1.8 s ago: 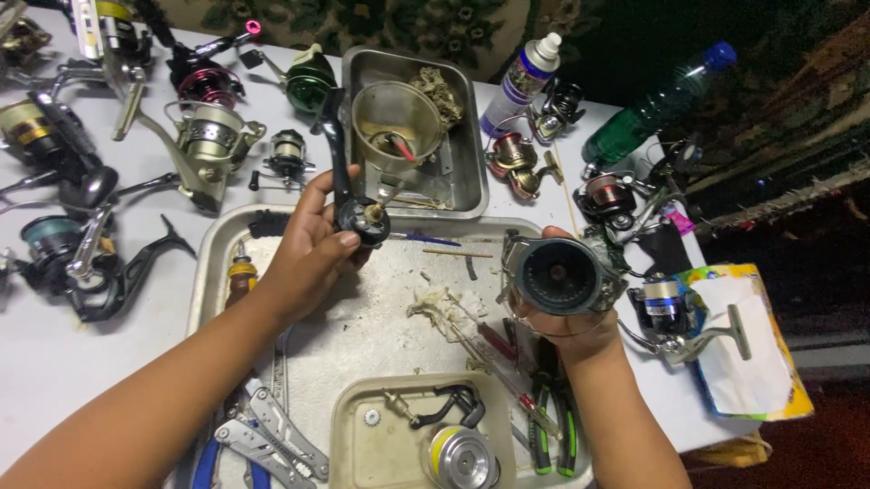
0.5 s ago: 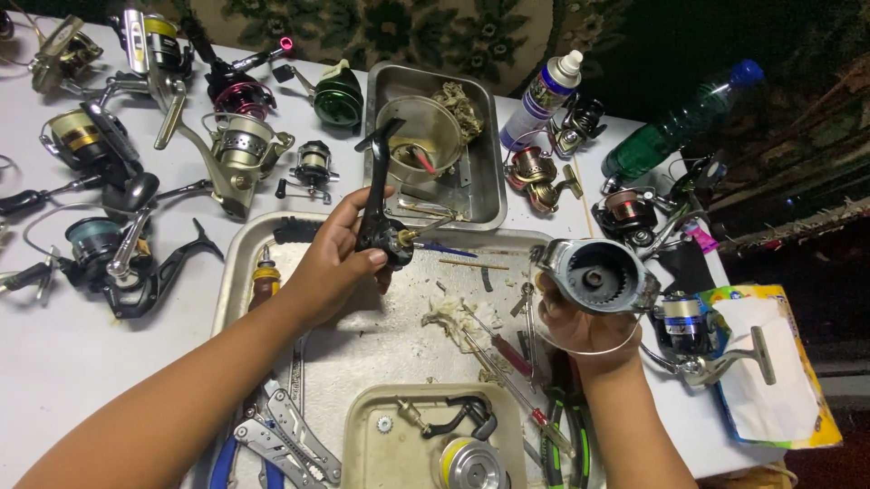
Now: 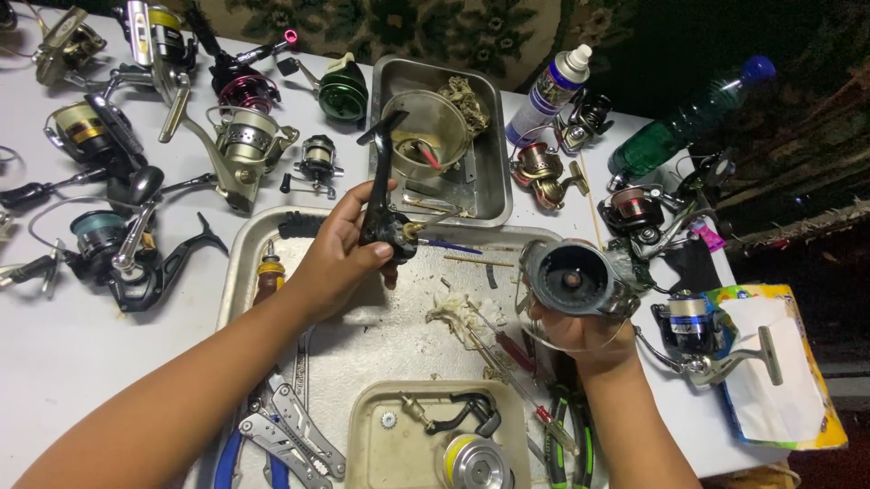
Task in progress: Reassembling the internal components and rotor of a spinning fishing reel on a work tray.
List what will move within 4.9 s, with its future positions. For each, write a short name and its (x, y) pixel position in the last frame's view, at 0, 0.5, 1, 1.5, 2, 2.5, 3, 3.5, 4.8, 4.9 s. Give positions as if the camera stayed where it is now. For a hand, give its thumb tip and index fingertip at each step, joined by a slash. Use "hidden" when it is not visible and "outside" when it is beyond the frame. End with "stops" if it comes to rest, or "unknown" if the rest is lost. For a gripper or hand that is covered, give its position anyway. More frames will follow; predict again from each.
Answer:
black spinning reel body: (387, 230) (391, 235) (383, 239) (378, 234) (370, 228) (369, 226) (365, 227) (361, 215) (368, 220) (367, 221)
dark reel rotor with bail wire: (572, 278) (605, 260) (581, 281) (522, 288) (464, 261) (427, 259) (433, 262) (467, 368) (416, 464) (417, 461)
left hand: (387, 248)/(394, 186) (398, 260)/(390, 182) (368, 248)/(395, 184) (356, 241)/(392, 184) (343, 229)/(392, 181) (343, 225)/(386, 178) (343, 228)/(382, 176) (340, 217)/(364, 167) (354, 226)/(378, 169) (352, 225)/(379, 167)
right hand: (601, 310)/(567, 265) (614, 300)/(623, 221) (582, 321)/(603, 246) (533, 329)/(548, 259) (466, 309)/(483, 236) (437, 294)/(449, 233) (425, 294)/(448, 214) (447, 392)/(449, 325) (443, 473)/(403, 410) (441, 486)/(413, 415)

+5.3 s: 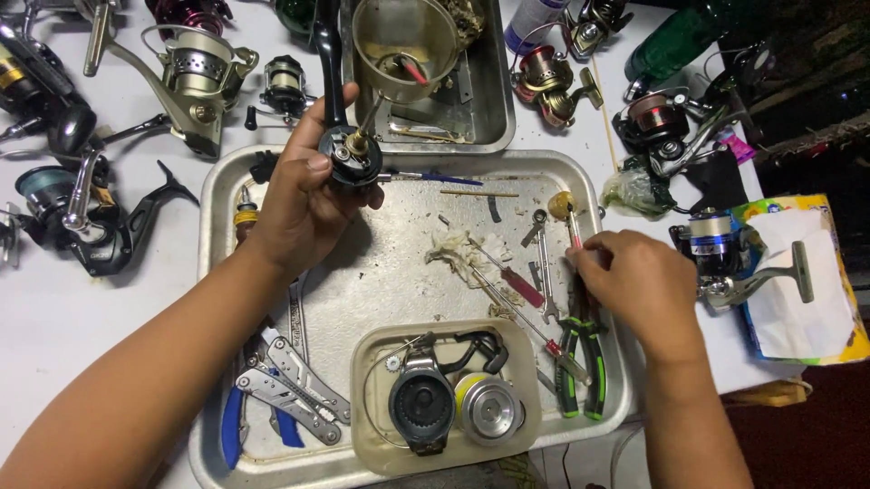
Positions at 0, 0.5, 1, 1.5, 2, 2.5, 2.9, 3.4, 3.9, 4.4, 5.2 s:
black spinning reel body: (349, 155) (357, 158) (367, 170) (373, 182) (377, 194) (380, 207) (394, 228) (402, 238) (385, 217) (376, 196) (373, 196)
pink-handled paintbrush: (575, 242) (616, 204) (633, 170) (504, 156) (508, 157) (513, 162) (510, 169) (497, 182) (541, 191) (464, 261) (479, 259)
left hand: (330, 164)/(352, 90) (336, 170)/(359, 95) (345, 178)/(376, 108) (349, 190)/(395, 122) (349, 194)/(402, 130) (357, 211)/(410, 145) (373, 227)/(427, 176) (383, 235)/(435, 186) (355, 213)/(422, 163) (351, 195)/(401, 132) (341, 193)/(402, 130)
right hand: (575, 253)/(587, 253) (612, 217)/(637, 167) (605, 172)/(600, 151) (505, 158)/(491, 149) (516, 154)/(502, 149) (517, 162)/(501, 159) (516, 168)/(499, 166) (499, 185)/(479, 187) (555, 191)/(539, 177) (452, 258)/(454, 240) (467, 256)/(468, 244)

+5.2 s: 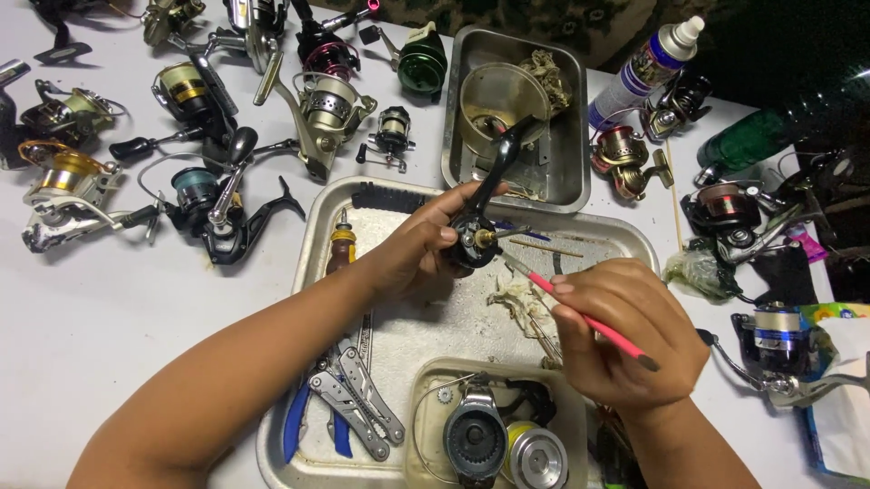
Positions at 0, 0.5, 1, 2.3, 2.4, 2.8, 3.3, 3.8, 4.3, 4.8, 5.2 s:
black spinning reel body: (473, 239) (469, 248) (469, 251) (472, 262) (470, 256) (471, 251) (464, 228) (458, 221) (457, 221) (459, 216) (460, 212)
dark reel rotor with bail wire: (474, 435) (474, 435) (474, 435) (474, 435) (474, 435) (474, 435) (474, 435) (474, 435) (474, 435) (474, 439) (567, 445)
pink-handled paintbrush: (582, 312) (583, 319) (592, 299) (599, 281) (600, 293) (598, 298) (757, 285) (644, 325) (607, 333) stops
left hand: (455, 234)/(503, 186) (451, 233)/(510, 203) (456, 237)/(514, 208) (458, 249)/(510, 219) (456, 244)/(506, 213) (456, 241)/(509, 205) (451, 225)/(501, 181) (440, 224)/(492, 175) (438, 217)/(482, 169) (442, 212)/(479, 166) (441, 213)/(476, 160)
right hand: (565, 308)/(564, 297) (567, 317)/(560, 303) (573, 301)/(568, 286) (592, 285)/(582, 272) (591, 295)/(581, 281) (591, 297)/(580, 285) (744, 276)/(747, 263) (649, 346)/(628, 327) (544, 452)/(547, 376) outside/(477, 380) outside/(556, 362)

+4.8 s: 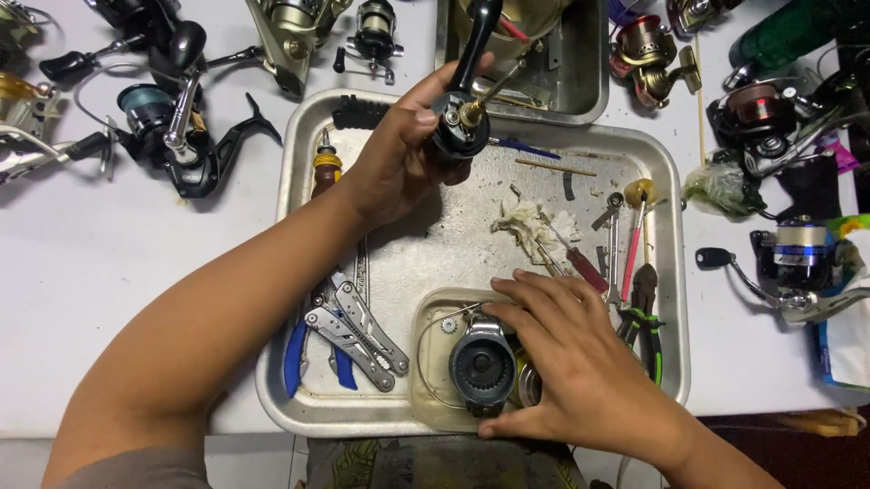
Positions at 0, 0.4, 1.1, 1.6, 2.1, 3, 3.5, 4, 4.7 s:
dark reel rotor with bail wire: (483, 365) (586, 368) (659, 118) (591, 111) (580, 102) (582, 100) (574, 106) (594, 98) (557, 113)
left hand: (440, 117)/(482, 60) (438, 119)/(479, 52) (482, 132)/(467, 54) (482, 130)/(475, 51) (485, 135)/(478, 54) (479, 131)/(476, 53) (482, 136)/(480, 54) (477, 127)/(463, 50) (477, 133)/(473, 51)
right hand: (480, 442)/(485, 308) (571, 452)/(575, 282) (635, 152)/(673, 24) (586, 163)/(582, 32) (586, 172)/(565, 22) (592, 173)/(568, 10) (583, 185)/(562, 20) (588, 176)/(583, 7) (557, 179)/(536, 32)

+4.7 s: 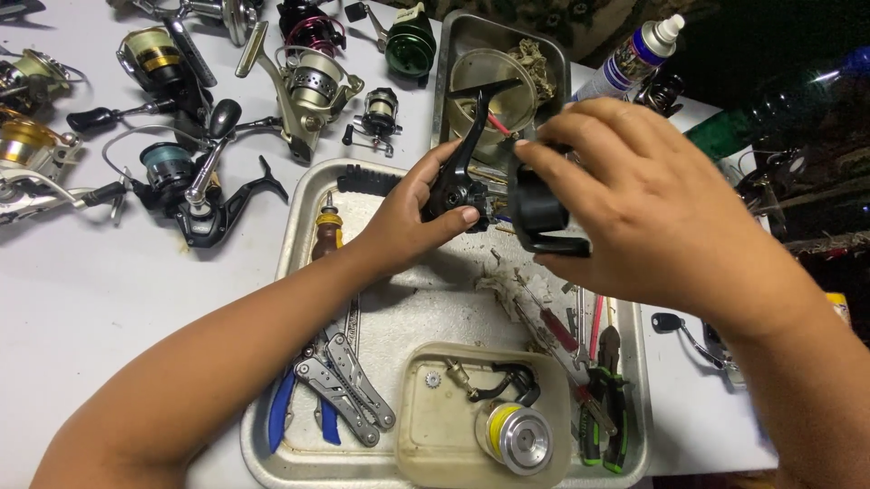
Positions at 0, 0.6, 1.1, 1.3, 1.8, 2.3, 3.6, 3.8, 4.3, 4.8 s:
black spinning reel body: (457, 194) (454, 191) (453, 184) (460, 177) (476, 219) (517, 227) (497, 237) (510, 236) (486, 229) (471, 232)
dark reel rotor with bail wire: (540, 201) (501, 204) (493, 203) (495, 196) (505, 217) (537, 260) (516, 282) (531, 275) (528, 227) (530, 237)
left hand: (474, 210)/(469, 143) (475, 209)/(476, 149) (461, 199)/(477, 161) (457, 201)/(482, 166) (474, 201)/(503, 210) (511, 204)/(539, 236) (461, 203)/(527, 226) (494, 270)/(528, 217) (488, 255)/(503, 196) (482, 209)/(504, 188)
right hand: (539, 252)/(525, 142) (506, 250)/(481, 150) (482, 182)/(475, 30) (738, 124)/outside (552, 294)/(628, 114) (541, 314)/(630, 173) (483, 313)/(531, 241) (496, 304)/(540, 238) (520, 288)/(548, 189) (611, 308)/(581, 205)

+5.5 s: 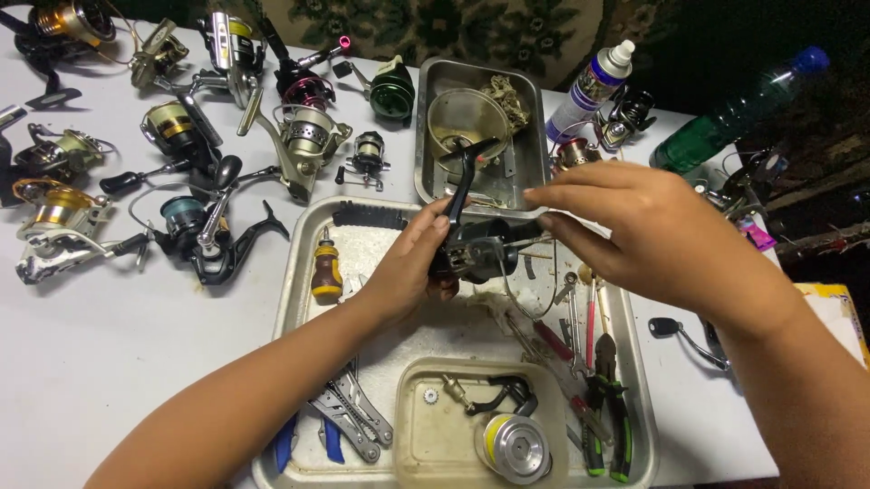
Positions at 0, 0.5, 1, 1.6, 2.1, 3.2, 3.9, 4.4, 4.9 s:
black spinning reel body: (443, 249) (442, 238) (449, 248) (442, 241) (421, 234) (419, 231) (433, 230) (439, 237) (449, 246)
dark reel rotor with bail wire: (484, 250) (477, 231) (491, 252) (480, 235) (446, 194) (447, 208) (465, 240) (472, 258) (479, 270)
left hand: (448, 221)/(462, 202) (441, 212)/(450, 194) (452, 226)/(466, 202) (439, 216)/(451, 201) (391, 190)/(434, 181) (400, 194)/(426, 183) (419, 201)/(436, 194) (434, 214)/(450, 206) (443, 222)/(459, 214)
right hand: (544, 225)/(527, 197) (556, 296)/(541, 261) (543, 196)/(534, 177) (578, 237)/(567, 206) (451, 255)/(455, 238) (520, 248)/(529, 241) (518, 303)/(504, 273) (495, 236)/(491, 195) (527, 231)/(525, 208)

